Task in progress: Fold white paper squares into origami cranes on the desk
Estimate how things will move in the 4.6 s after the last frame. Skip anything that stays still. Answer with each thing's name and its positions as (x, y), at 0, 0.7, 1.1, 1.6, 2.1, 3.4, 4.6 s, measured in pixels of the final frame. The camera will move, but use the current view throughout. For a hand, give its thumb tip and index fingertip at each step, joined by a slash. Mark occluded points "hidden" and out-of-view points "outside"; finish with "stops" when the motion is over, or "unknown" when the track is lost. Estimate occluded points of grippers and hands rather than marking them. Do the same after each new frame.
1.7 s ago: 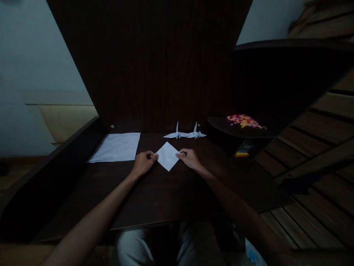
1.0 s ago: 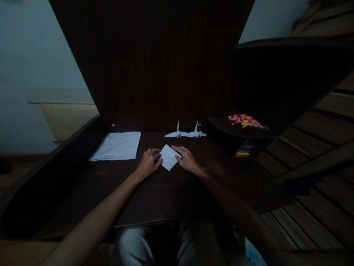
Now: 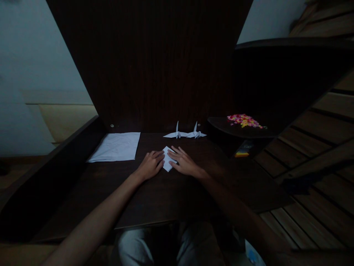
right hand: (170, 163)/(165, 154) (181, 163)/(177, 159) (176, 163)/(172, 155) (173, 159)/(170, 157) (176, 157)/(175, 156) (170, 165)/(168, 166) (170, 163)/(169, 164)

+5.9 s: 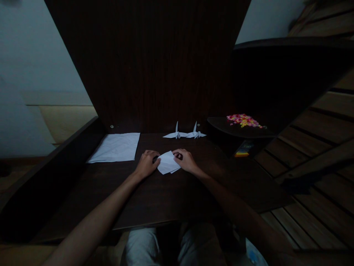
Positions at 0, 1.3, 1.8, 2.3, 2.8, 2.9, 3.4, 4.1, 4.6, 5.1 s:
left hand: (160, 159)/(161, 156) (157, 168)/(163, 164) (160, 167)/(162, 166) (166, 168)/(165, 167) (164, 167)/(167, 167) (164, 168)/(167, 167) (168, 172)/(171, 161) (172, 174)/(174, 163) (173, 174)/(172, 157) (172, 175)/(173, 160)
right hand: (175, 158)/(171, 155) (174, 159)/(172, 158) (174, 163)/(170, 164) (174, 161)/(172, 154) (173, 159)/(172, 157) (174, 159)/(173, 157) (175, 156)/(176, 156) (176, 158)/(174, 150) (177, 159)/(171, 159) (176, 164)/(168, 157)

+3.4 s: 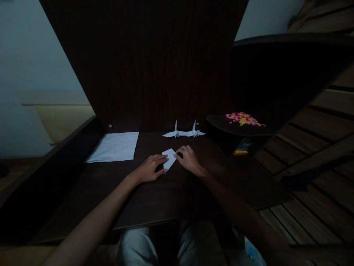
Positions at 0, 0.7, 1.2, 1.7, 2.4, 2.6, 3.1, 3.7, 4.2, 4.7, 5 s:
folded white origami paper: (169, 159) (170, 159) (170, 163) (169, 164) (169, 163) (169, 162) (170, 162) (166, 159) (167, 150) (168, 153) (168, 155)
left hand: (167, 171)/(170, 160) (171, 173)/(172, 162) (172, 173)/(171, 156) (171, 174)/(172, 159) (169, 168)/(170, 157) (169, 168)/(165, 150) (168, 164)/(163, 144) (165, 156)/(164, 148) (163, 155)/(165, 149) (163, 158)/(167, 154) (162, 160)/(169, 155)
right hand: (174, 155)/(175, 154) (175, 157)/(172, 149) (176, 158)/(170, 158) (175, 163)/(167, 156) (174, 161)/(168, 154) (173, 159)/(170, 151) (173, 154)/(174, 149) (173, 150)/(172, 143) (173, 154)/(170, 147) (173, 155)/(168, 154) (173, 157)/(168, 154)

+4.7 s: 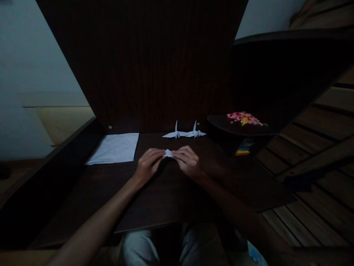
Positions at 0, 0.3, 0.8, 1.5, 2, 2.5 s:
left hand: (164, 159)/(168, 155) (163, 161)/(170, 156) (159, 160)/(167, 154) (159, 159)/(167, 155) (160, 158)/(164, 153) (161, 153)/(160, 143)

